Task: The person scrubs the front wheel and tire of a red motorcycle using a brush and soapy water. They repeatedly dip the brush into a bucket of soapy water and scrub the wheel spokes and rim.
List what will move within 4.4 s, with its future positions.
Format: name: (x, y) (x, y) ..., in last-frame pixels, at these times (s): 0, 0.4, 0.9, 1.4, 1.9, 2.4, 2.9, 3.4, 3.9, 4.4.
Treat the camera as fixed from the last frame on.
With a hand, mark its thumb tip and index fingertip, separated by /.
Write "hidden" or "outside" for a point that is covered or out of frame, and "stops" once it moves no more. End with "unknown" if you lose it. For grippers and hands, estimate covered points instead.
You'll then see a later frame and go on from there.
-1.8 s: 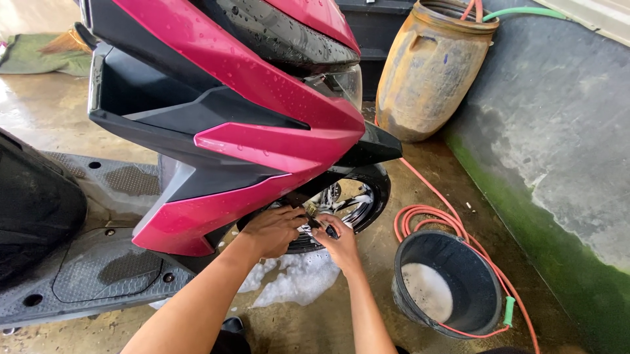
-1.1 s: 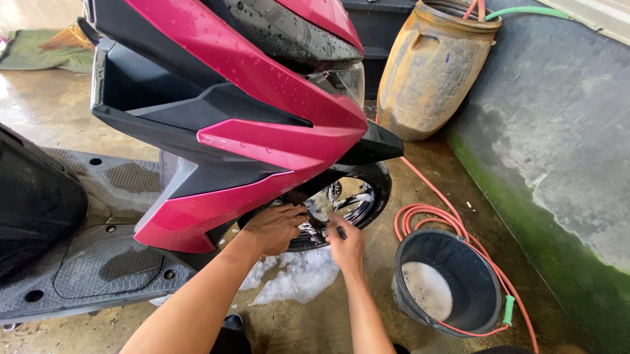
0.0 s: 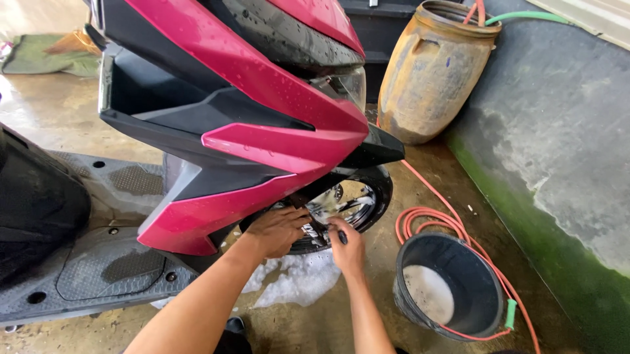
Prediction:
small black-handled brush: (331, 222) (333, 220) (331, 221) (342, 209) (344, 207) (343, 209) (343, 215) (342, 217) (341, 223) (337, 220)
right hand: (330, 230)/(326, 222) (333, 229)/(329, 221) (330, 226)/(327, 218) (350, 213)/(350, 203) (352, 215)/(351, 208) (348, 215)/(345, 207) (352, 223)/(349, 216) (348, 223)/(346, 218) (343, 231)/(336, 229) (339, 231)/(332, 227)

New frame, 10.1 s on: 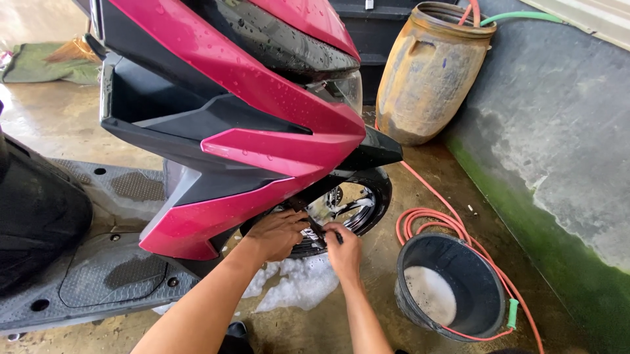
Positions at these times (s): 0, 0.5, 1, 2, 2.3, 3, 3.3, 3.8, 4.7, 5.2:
small black-handled brush: (322, 230) (324, 226) (324, 226) (345, 212) (343, 213) (344, 214) (339, 217) (341, 221) stops
right hand: (327, 235)/(321, 228) (325, 236)/(319, 231) (323, 236)/(317, 231) (341, 224)/(336, 213) (342, 228)/(332, 219) (341, 225)/(333, 215) (337, 229)/(331, 225) (347, 231)/(341, 227) (349, 230)/(346, 226) (352, 232)/(351, 229)

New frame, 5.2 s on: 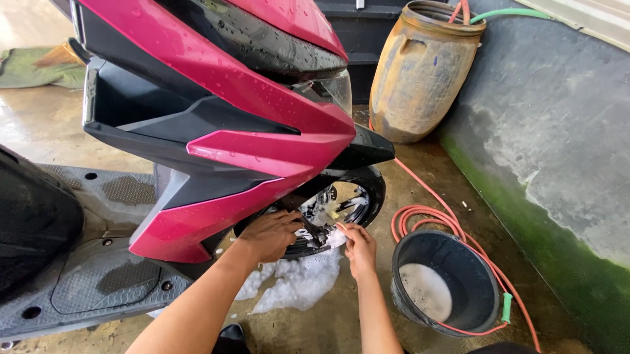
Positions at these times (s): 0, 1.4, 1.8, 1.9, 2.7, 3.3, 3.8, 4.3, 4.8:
small black-handled brush: (338, 221) (339, 216) (339, 221) (339, 217) (342, 207) (342, 212) stops
right hand: (348, 231)/(347, 227) (347, 228)/(347, 224) (345, 227)/(342, 222) (346, 222)/(345, 219) (350, 217)/(350, 211) (347, 221)/(345, 216) (345, 221)/(347, 216) (352, 216)/(354, 211) (347, 221)/(349, 215)

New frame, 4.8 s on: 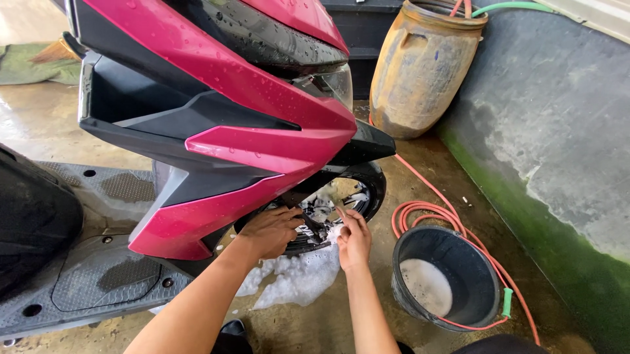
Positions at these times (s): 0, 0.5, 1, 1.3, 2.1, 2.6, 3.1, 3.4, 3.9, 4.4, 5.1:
small black-handled brush: (341, 210) (340, 208) (339, 214) (336, 216) (328, 215) (329, 217) (324, 224) (324, 222) (325, 221) (329, 219) (331, 223)
right hand: (347, 218)/(348, 212) (348, 214)/(349, 210) (340, 221)/(337, 217) (337, 219)/(329, 214) (324, 229)/(315, 223) (330, 228)/(322, 222) (326, 234)/(318, 227) (326, 234)/(319, 229) (326, 234)/(319, 228) (324, 220)/(327, 213) (332, 222)/(332, 222)

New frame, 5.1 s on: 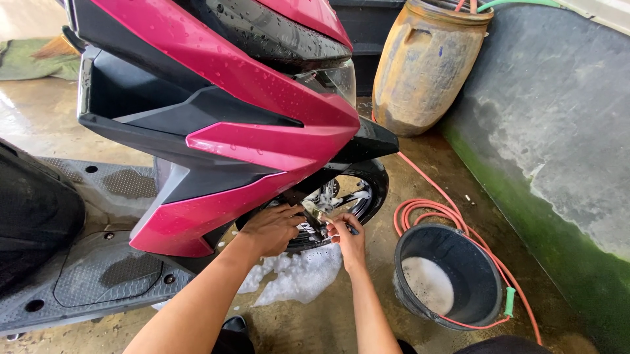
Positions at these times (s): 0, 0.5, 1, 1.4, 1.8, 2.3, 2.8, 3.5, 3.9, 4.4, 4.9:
right hand: (333, 220)/(333, 220) (322, 224)/(322, 214) (339, 224)/(330, 217) (333, 227)/(326, 218) (335, 225)/(325, 217) (333, 226)/(324, 218) (331, 225)/(322, 215) (328, 226)/(322, 219) (322, 231)/(316, 223) (326, 224)/(321, 218) (326, 226)/(321, 222)

